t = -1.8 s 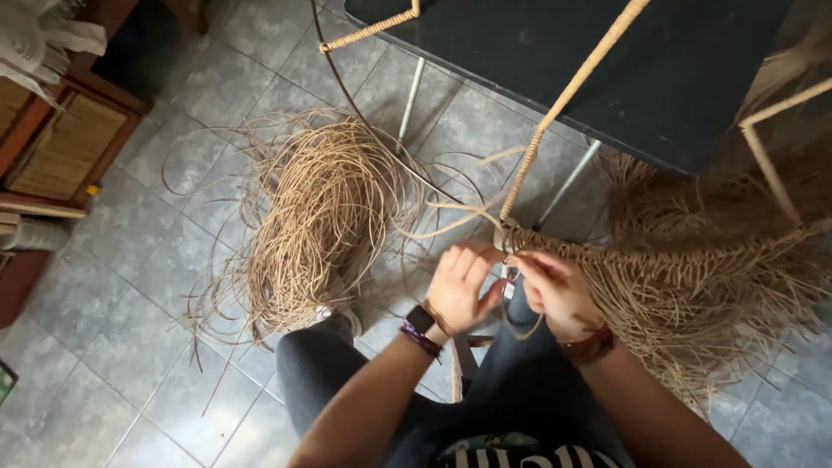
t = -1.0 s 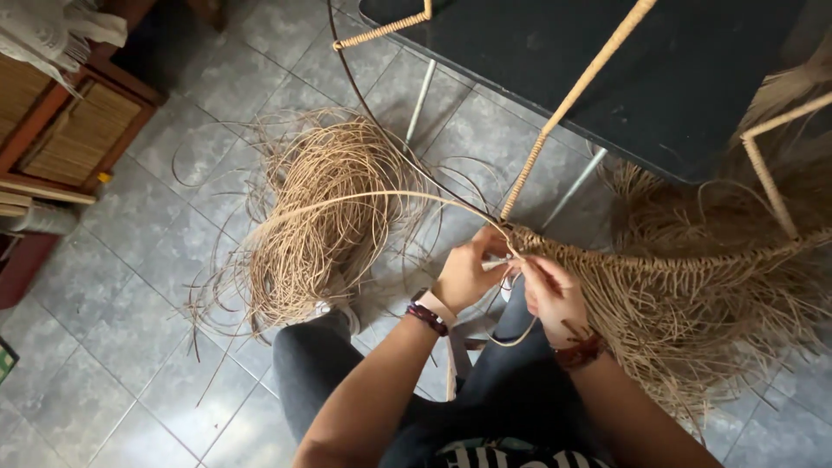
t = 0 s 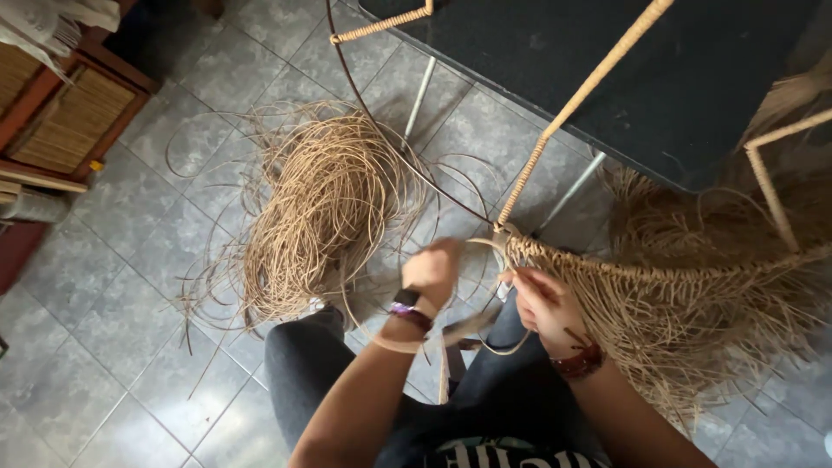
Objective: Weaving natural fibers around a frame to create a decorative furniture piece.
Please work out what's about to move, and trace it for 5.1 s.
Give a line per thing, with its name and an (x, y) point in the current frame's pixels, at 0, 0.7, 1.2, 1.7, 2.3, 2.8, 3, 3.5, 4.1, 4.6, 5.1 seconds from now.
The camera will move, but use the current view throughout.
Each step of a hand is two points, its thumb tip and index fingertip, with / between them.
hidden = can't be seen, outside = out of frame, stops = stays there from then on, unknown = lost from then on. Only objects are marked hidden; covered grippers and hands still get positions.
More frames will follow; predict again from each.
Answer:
tan fiber strand: (501, 260) (503, 261) (503, 257) (510, 262) (512, 252) (506, 256) (493, 264) (499, 235) hidden hidden hidden
tan fiber strand: hidden hidden hidden hidden hidden hidden hidden hidden hidden (324, 233) (280, 226)
left hand: (458, 257)/(454, 252) (465, 275)/(456, 246) (501, 277)/(488, 241) (523, 257)/(519, 250) (524, 183)/(514, 186) (487, 208)/(495, 214) (482, 285)/(490, 297) (484, 257)/(499, 241) (427, 287)/(436, 284) (276, 247)/(291, 236) (279, 252)/(311, 248)
right hand: (517, 278)/(508, 272) (513, 278)/(502, 271) (508, 275)/(494, 267) (518, 272)/(506, 267) (508, 289)/(497, 290) (501, 299)/(489, 301) (476, 315)/(478, 321) (506, 237)/(512, 227) (448, 258)/(446, 240) (325, 235)/(325, 231) (281, 222)/(280, 234)

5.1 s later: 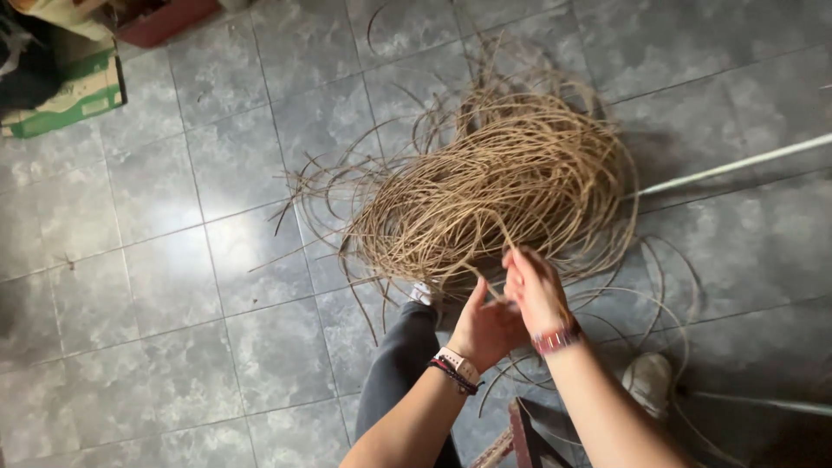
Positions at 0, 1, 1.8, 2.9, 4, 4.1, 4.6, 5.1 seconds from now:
tan fiber strand: (510, 254) outside outside outside outside outside outside outside
left hand: (484, 277)/(517, 296) outside outside outside outside outside outside outside
right hand: (514, 251)/(502, 261) outside outside outside outside outside outside outside

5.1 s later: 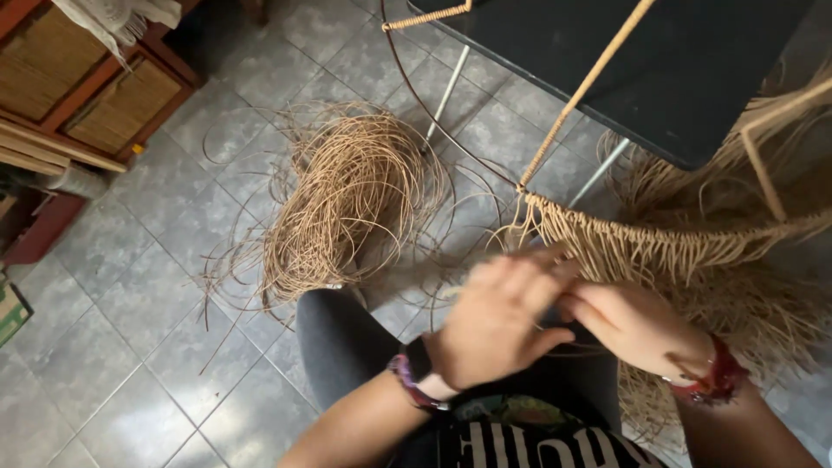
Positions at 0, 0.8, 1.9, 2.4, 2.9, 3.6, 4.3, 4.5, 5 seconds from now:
tan fiber strand: (562, 312) (479, 263) (502, 249) (496, 232) (532, 178) (519, 149) (509, 211) (508, 201) (528, 216)
left hand: (566, 319)/(557, 271) (400, 285)/(406, 283) (441, 250)/(454, 241) (472, 235)/(467, 187) (509, 248)/(493, 258) (520, 188)/(540, 177) (508, 216)/(502, 220) (500, 233)/(495, 240) (539, 194)/(526, 190)
right hand: (578, 303)/(575, 318) (598, 276)/(601, 293) (580, 266)/(586, 278) (571, 247)/(566, 252) (619, 173)/(601, 169) (573, 166)/(569, 161) (514, 217)/(524, 201) (515, 226)/(501, 216) (527, 211)/(533, 203)

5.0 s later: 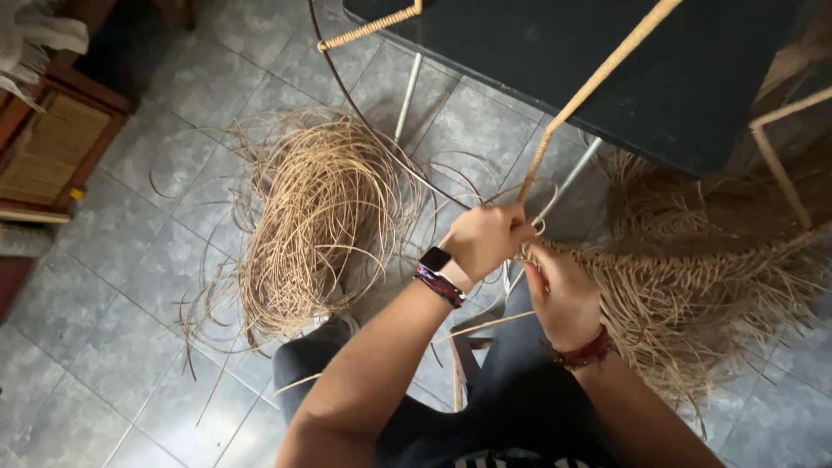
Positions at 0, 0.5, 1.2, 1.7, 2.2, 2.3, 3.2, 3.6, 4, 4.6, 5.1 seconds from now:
tan fiber strand: (523, 257) (510, 258) (512, 252) (513, 253) (512, 253) (513, 260) (528, 247) (525, 256) (519, 260) (488, 233) (513, 270)
left hand: (533, 228)/(517, 224) (510, 293)/(503, 286) (511, 262)/(508, 249) (502, 266)/(494, 250) (503, 272)/(492, 235) (487, 281)/(476, 235) (540, 185)/(532, 186) (533, 169)/(527, 184) (512, 215)/(516, 213) (470, 249)/(491, 220) (550, 293)/(553, 276)
right hand: (521, 254)/(527, 243) (520, 266)/(512, 273) (519, 260)/(513, 268) (518, 265)/(507, 269) (520, 266)/(504, 268) (520, 268)/(504, 269) (524, 274)/(510, 281) (516, 297)/(504, 304) (502, 303)/(490, 310) (501, 234)/(516, 222) (520, 237)/(525, 229)

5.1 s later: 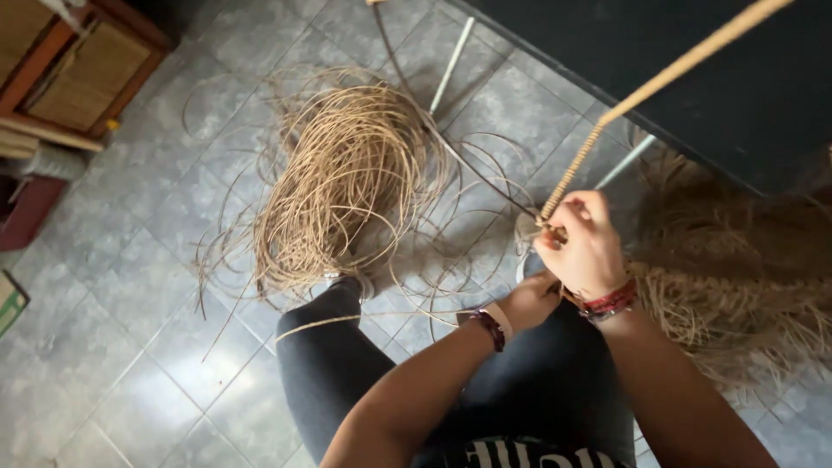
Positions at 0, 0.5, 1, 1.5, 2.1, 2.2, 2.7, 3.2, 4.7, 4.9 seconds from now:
tan fiber strand: (533, 266) (470, 228) hidden hidden hidden hidden hidden hidden hidden hidden
tan fiber strand: hidden hidden (341, 193) (337, 199) (324, 240) (330, 242) (346, 275) (392, 301) (389, 274) (374, 322)
left hand: (566, 295)/(573, 279) (380, 245)/(390, 240) (298, 203)/(311, 192) (319, 208)/(354, 216) (345, 260)/(351, 252) (379, 289)/(380, 277) (291, 258)/(321, 219) (425, 343)/(420, 351) (401, 329)/(399, 316) (337, 269)/(357, 287)
right hand: (546, 233)/(554, 225) (384, 251)/(377, 244) (340, 185)/(343, 185) (336, 178)/(335, 189) (323, 252)/(334, 244) (327, 231)/(326, 244) (388, 297)/(395, 320) (369, 277)/(361, 279) (400, 270)/(390, 298) (403, 317)/(393, 338)

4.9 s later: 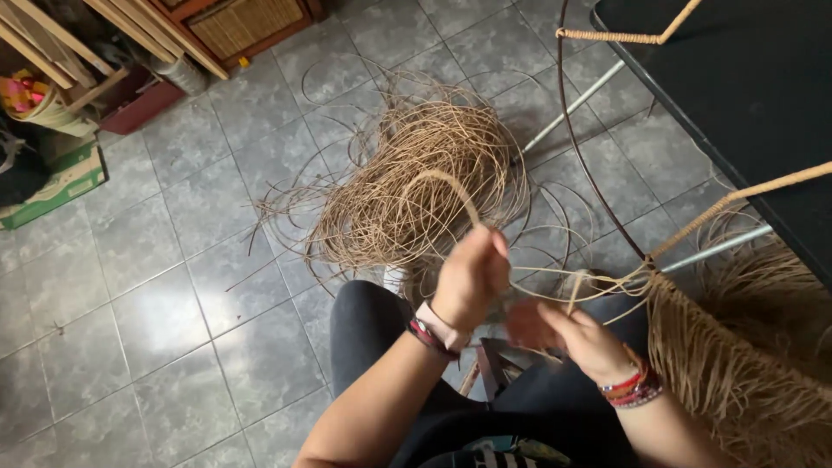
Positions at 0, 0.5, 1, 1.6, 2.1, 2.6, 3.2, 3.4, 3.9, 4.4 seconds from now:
tan fiber strand: (504, 292) (528, 325) (583, 352) (566, 399) (626, 346) (655, 374) (629, 344) (617, 366) (543, 344) (562, 346)
left hand: (491, 234)/(506, 255) (524, 241)/(546, 232) (573, 319)/(592, 289) (641, 327)/(650, 342) (544, 247)/(548, 263) (566, 345)/(542, 357) (535, 316)/(522, 323) (607, 398)/(616, 309) (632, 386)/(611, 332) (663, 396)/(676, 346)
right hand: (531, 298)/(512, 314) (555, 295)/(540, 313) (588, 300)/(579, 339) (570, 348)/(546, 342) (640, 374)/(620, 390) (744, 444)/(714, 437) (742, 417)/(723, 421) (673, 398)/(662, 403) (661, 384)/(654, 387) (653, 376)/(641, 368)

